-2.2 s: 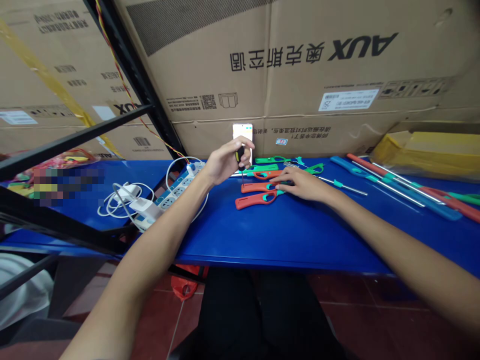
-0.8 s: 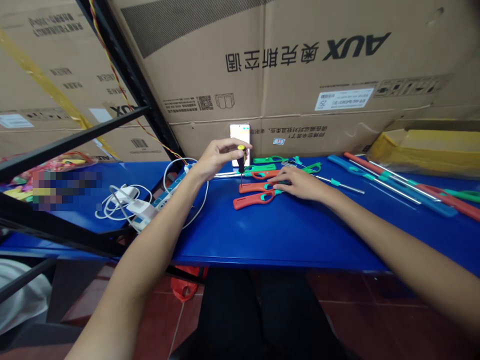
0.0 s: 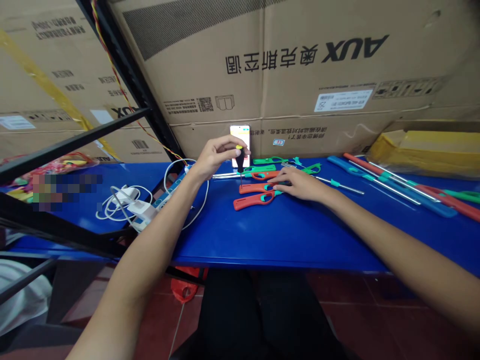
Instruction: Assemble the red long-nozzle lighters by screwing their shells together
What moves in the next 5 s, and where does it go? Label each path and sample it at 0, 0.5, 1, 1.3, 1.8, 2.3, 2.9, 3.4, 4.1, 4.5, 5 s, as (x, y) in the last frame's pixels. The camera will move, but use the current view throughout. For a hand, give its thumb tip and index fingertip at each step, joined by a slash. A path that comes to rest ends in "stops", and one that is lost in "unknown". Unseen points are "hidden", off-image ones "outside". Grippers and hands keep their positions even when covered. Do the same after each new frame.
right hand: (273, 187)/(266, 185) (272, 187)/(265, 184) (273, 187)/(265, 185) (273, 187)/(266, 185) (272, 189)/(265, 185) (273, 188)/(267, 185) (283, 182)/(277, 183) (278, 185)/(273, 184) (277, 183)/(274, 187) (270, 194)/(271, 189) (271, 191)/(269, 190)

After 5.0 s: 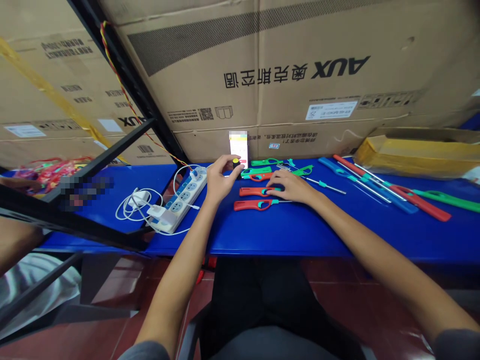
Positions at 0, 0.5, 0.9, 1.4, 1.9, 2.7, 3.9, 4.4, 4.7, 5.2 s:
left hand: (244, 165)/(240, 160) (243, 165)/(240, 163) (241, 165)/(238, 164) (244, 166)/(240, 164) (243, 167)/(238, 161) (244, 166)/(237, 164) (243, 165)/(238, 166) (237, 162)/(232, 163) stops

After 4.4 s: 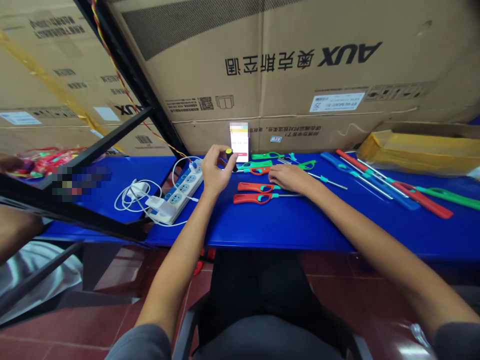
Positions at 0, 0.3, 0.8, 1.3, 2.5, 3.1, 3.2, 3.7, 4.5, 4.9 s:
left hand: (237, 154)/(232, 155) (235, 152)/(230, 154) (235, 153)/(230, 154) (239, 157)/(235, 158) (243, 160)/(243, 156) (243, 159)/(244, 154) (243, 159)/(244, 153) (241, 158)/(241, 153) (238, 162)/(242, 153) (235, 159)/(235, 149)
right hand: (270, 179)/(270, 184) (265, 177)/(264, 182) (266, 179)/(265, 185) (263, 175)/(259, 179) (252, 189)/(248, 187) stops

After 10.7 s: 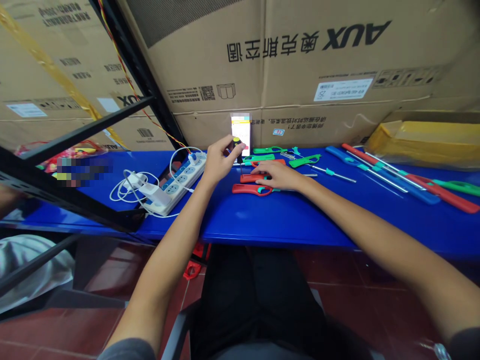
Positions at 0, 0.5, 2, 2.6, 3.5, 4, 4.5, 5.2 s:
left hand: (248, 144)/(238, 152) (249, 145)/(231, 153) (249, 146)/(242, 143) (248, 147)/(244, 143) (247, 145)/(242, 147) (248, 145)/(242, 147) (249, 146)/(239, 144) (245, 145)/(242, 141)

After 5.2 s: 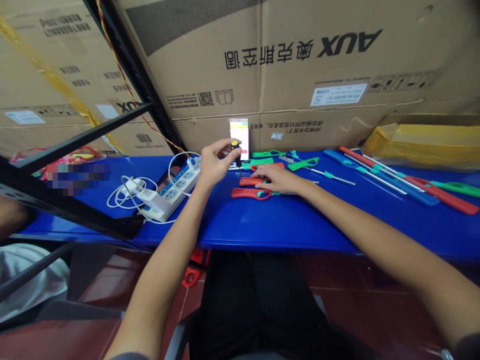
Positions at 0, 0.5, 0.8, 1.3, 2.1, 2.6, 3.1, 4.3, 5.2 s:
black and yellow screwdriver: (237, 155) (227, 150) (234, 155) (237, 158) (237, 156) stops
left hand: (244, 149)/(241, 145) (233, 139)/(223, 141) (237, 145)/(227, 149) (241, 150)/(230, 151) (241, 146)/(229, 148) stops
right hand: (255, 187)/(249, 183) (255, 184)/(249, 180) (268, 169)/(262, 170) (266, 175)/(263, 178) (267, 175)/(266, 180) (266, 175)/(266, 181) (267, 178)/(266, 184) (271, 173)/(267, 175) (265, 175)/(264, 180)

